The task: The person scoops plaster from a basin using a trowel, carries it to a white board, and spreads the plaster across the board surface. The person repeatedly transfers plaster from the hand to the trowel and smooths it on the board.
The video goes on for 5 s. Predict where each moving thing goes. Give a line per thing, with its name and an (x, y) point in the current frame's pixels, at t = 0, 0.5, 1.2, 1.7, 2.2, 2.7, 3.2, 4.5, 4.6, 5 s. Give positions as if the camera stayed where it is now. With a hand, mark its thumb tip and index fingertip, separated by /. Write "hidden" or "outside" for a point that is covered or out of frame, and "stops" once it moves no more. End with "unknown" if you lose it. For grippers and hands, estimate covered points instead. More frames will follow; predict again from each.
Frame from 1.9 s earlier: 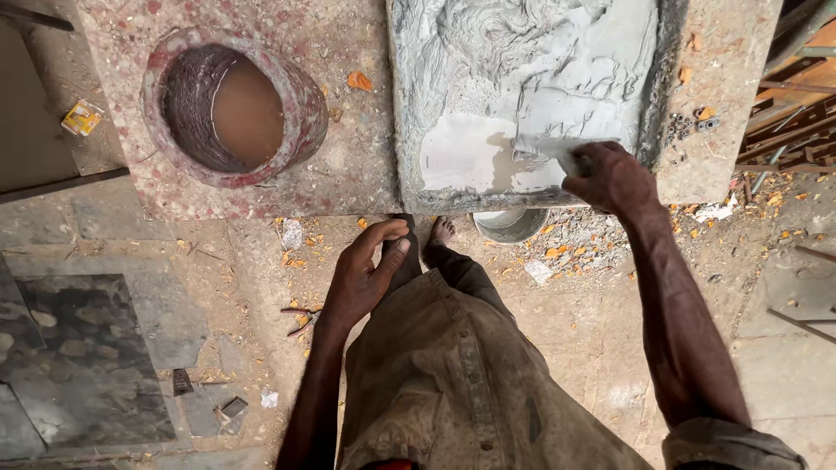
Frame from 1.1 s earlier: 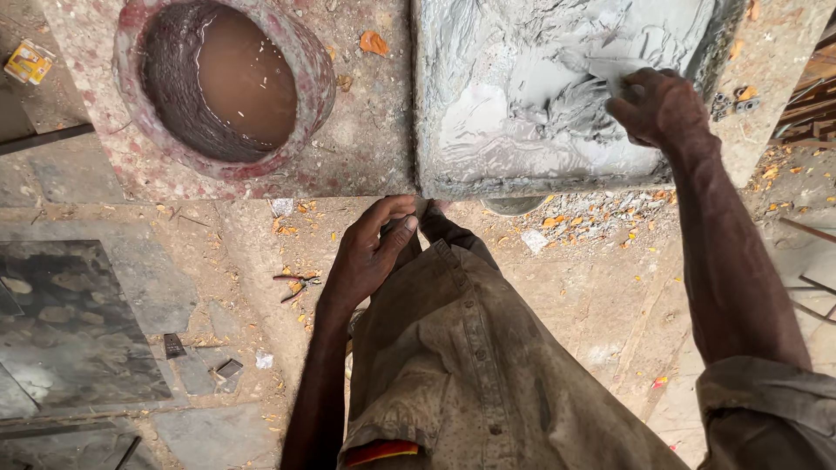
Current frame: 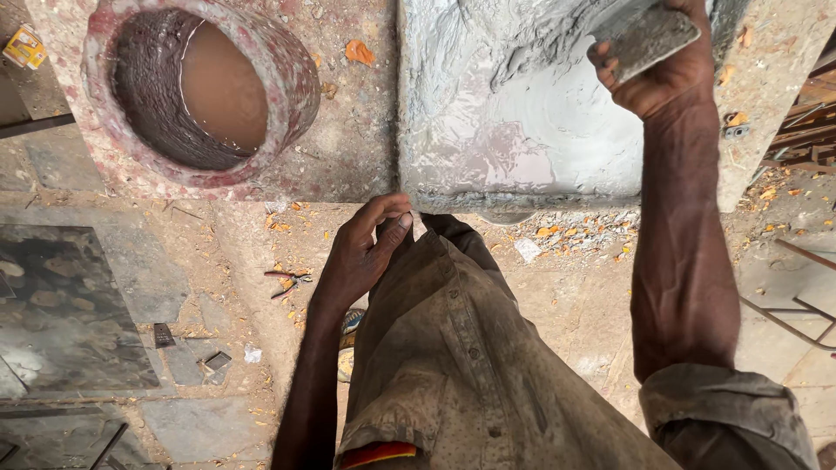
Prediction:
T-shaped metal trowel: (627, 29) (561, 119) (596, 86) (600, 70) (605, 136) (622, 57) (562, 108) (591, 60) (574, 127) (572, 111)
left hand: (409, 221)/(407, 199) (432, 238)/(430, 217) (426, 244)/(426, 221) (436, 239)/(436, 215) (411, 219)/(414, 200) (409, 214)/(411, 194) (428, 232)/(427, 210) (438, 243)/(438, 220) stops
right hand: outside (548, 155)/(567, 126) (588, 139)/(605, 101) (599, 116)/(616, 81) (614, 110)/(591, 130) (647, 34)/(596, 48) (553, 145)/(572, 106) (577, 100)/(598, 64) (576, 170)/(584, 132) (570, 153)/(583, 113)

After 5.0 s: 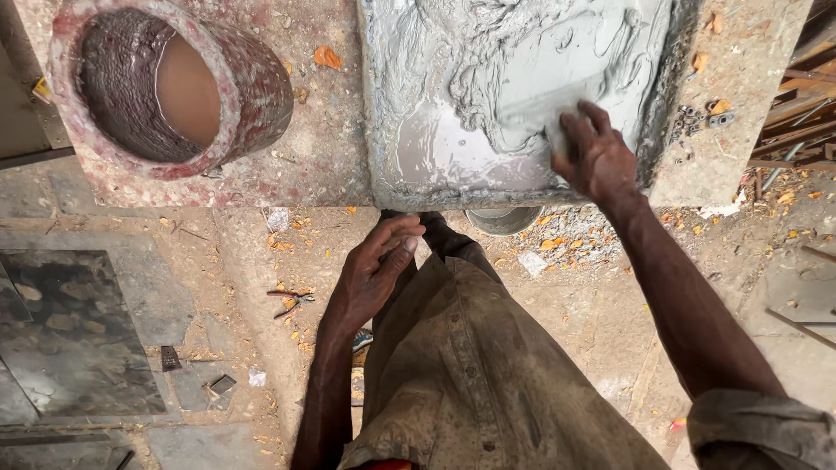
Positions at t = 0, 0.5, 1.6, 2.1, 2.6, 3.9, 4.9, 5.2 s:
T-shaped metal trowel: (554, 115) (562, 139) (570, 129) (518, 137) (546, 109) (546, 175) (540, 121) (551, 48)
lump of grey plaster: hidden hidden hidden (484, 131) (454, 59) (496, 138) (389, 221) (385, 231)
left hand: (413, 242)/(417, 220) (423, 239)/(427, 216) (483, 65)/(517, 90) (437, 56)/(508, 41) (363, 10)/outside (540, 92)/(567, 122) (363, 175)/(407, 167) (359, 187)/(404, 178)
right hand: (555, 156)/(565, 116) (566, 186)/(570, 146) (564, 193)/(586, 130) (514, 205)/(529, 147) (540, 163)/(559, 104) (564, 182)/(530, 147) (532, 170)/(545, 129) (539, 108)/(567, 52)

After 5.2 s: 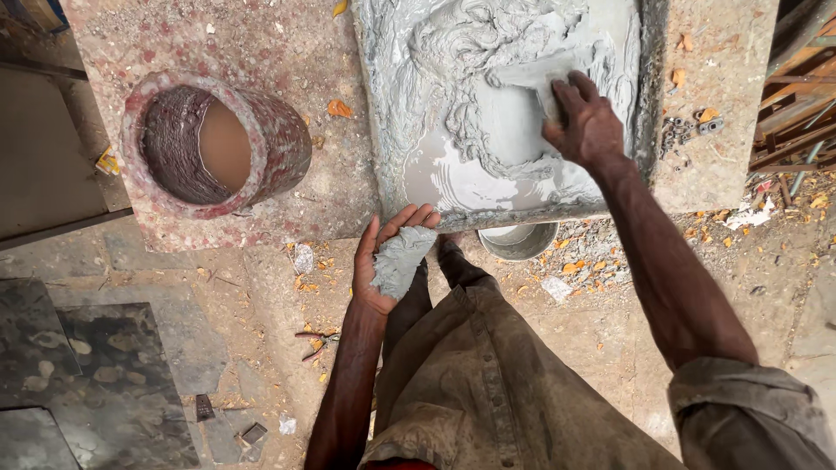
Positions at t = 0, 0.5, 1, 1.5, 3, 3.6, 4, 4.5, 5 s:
T-shaped metal trowel: (543, 81) (539, 89) (533, 116) (588, 136) (557, 85) (567, 140) (549, 181) (564, 130) (517, 123)
lump of grey plaster: (401, 260) (400, 265) (397, 259) (434, 176) (411, 86) (424, 124) (478, 140) (409, 168) (400, 234)
left hand: (374, 220)/(415, 208) (369, 225)/(411, 210) (370, 217)/(409, 204) (412, 134)/(445, 124) (348, 55)/(393, 10) (372, 71)/(449, 47) (489, 71)/(540, 117) (373, 123)/(427, 110) (371, 200)/(411, 185)
right hand: (539, 135)/(559, 83) (538, 140)/(548, 90) (542, 156)/(544, 120) (601, 172)/(599, 136) (555, 153)/(567, 93) (587, 180)/(568, 140) (560, 186)/(530, 161) (569, 166)/(574, 135) (513, 157)/(524, 127)

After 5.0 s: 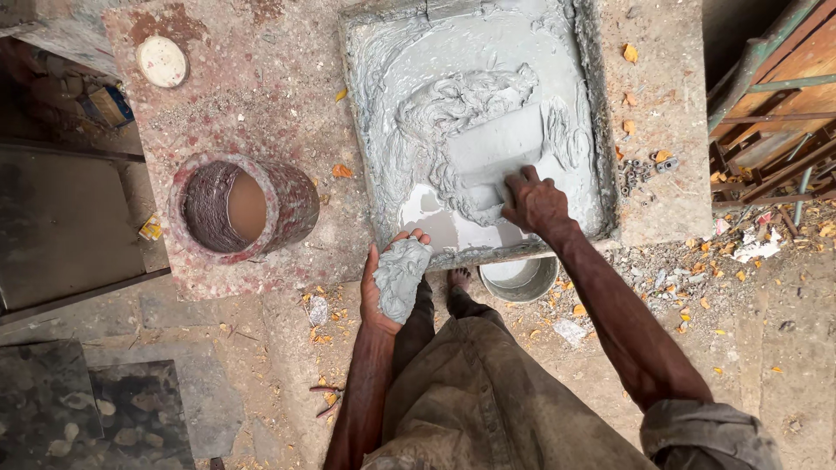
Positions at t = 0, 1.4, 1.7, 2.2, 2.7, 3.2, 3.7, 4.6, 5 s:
T-shaped metal trowel: (503, 174) (452, 168) (486, 150) (549, 182) (575, 247) (634, 418) outside outside outside
lump of grey plaster: (400, 277) (406, 117) (356, 92) (411, 171) (424, 177) (522, 257) (692, 466) outside outside
left hand: (372, 247)/(408, 232) (357, 89)/(405, 55) (286, 62)/(358, 9) (361, 139)/(433, 117) (371, 119)/(461, 112) (530, 220)/(562, 216) (734, 422)/(764, 468) outside outside
right hand: (502, 204)/(510, 176) (453, 212)/(452, 161) (493, 193)/(500, 146) (575, 225)/(545, 179) (591, 296)/(572, 249) outside/(636, 403) outside outside outside

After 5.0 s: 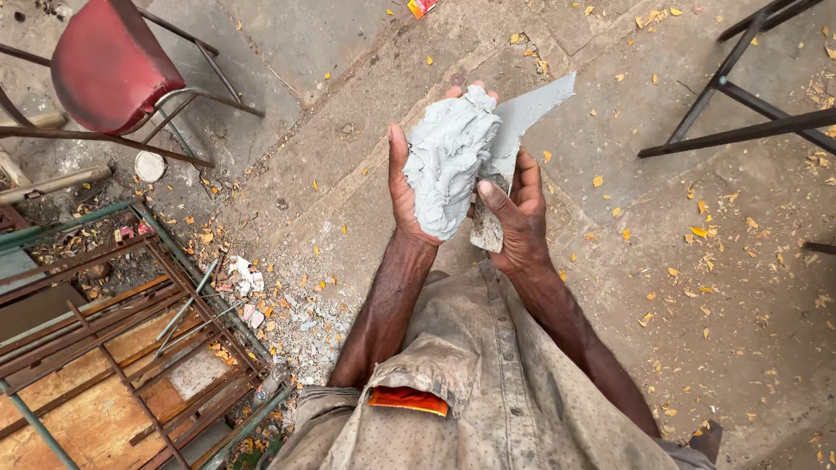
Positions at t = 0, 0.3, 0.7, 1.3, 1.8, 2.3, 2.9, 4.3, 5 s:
T-shaped metal trowel: (504, 146) outside outside outside outside outside outside outside outside
lump of grey plaster: (451, 159) outside outside outside outside outside outside hidden hidden
left hand: (386, 127)/(457, 87) outside outside outside outside outside outside unknown
right hand: (483, 187)/(505, 143) (541, 36)/(560, 9) outside outside outside outside outside outside unknown

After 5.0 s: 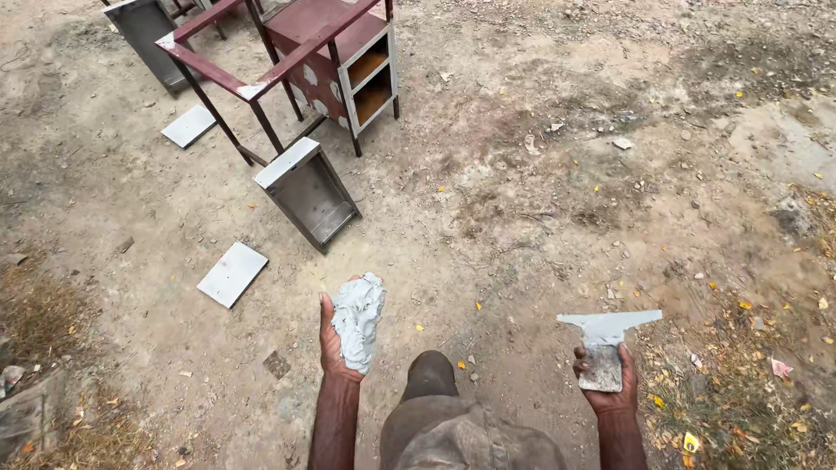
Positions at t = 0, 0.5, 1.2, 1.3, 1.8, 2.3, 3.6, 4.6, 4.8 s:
T-shaped metal trowel: (604, 342) (572, 155) (547, 12) (547, 12) outside outside outside outside outside
lump of grey plaster: (358, 320) (422, 111) outside outside outside outside outside outside outside
left hand: (318, 295)/(357, 275) (399, 86)/(423, 85) outside outside outside outside outside outside outside
right hand: (618, 330)/(599, 320) (589, 167)/(579, 171) (555, 0)/(547, 10) outside/(548, 7) outside outside outside outside outside

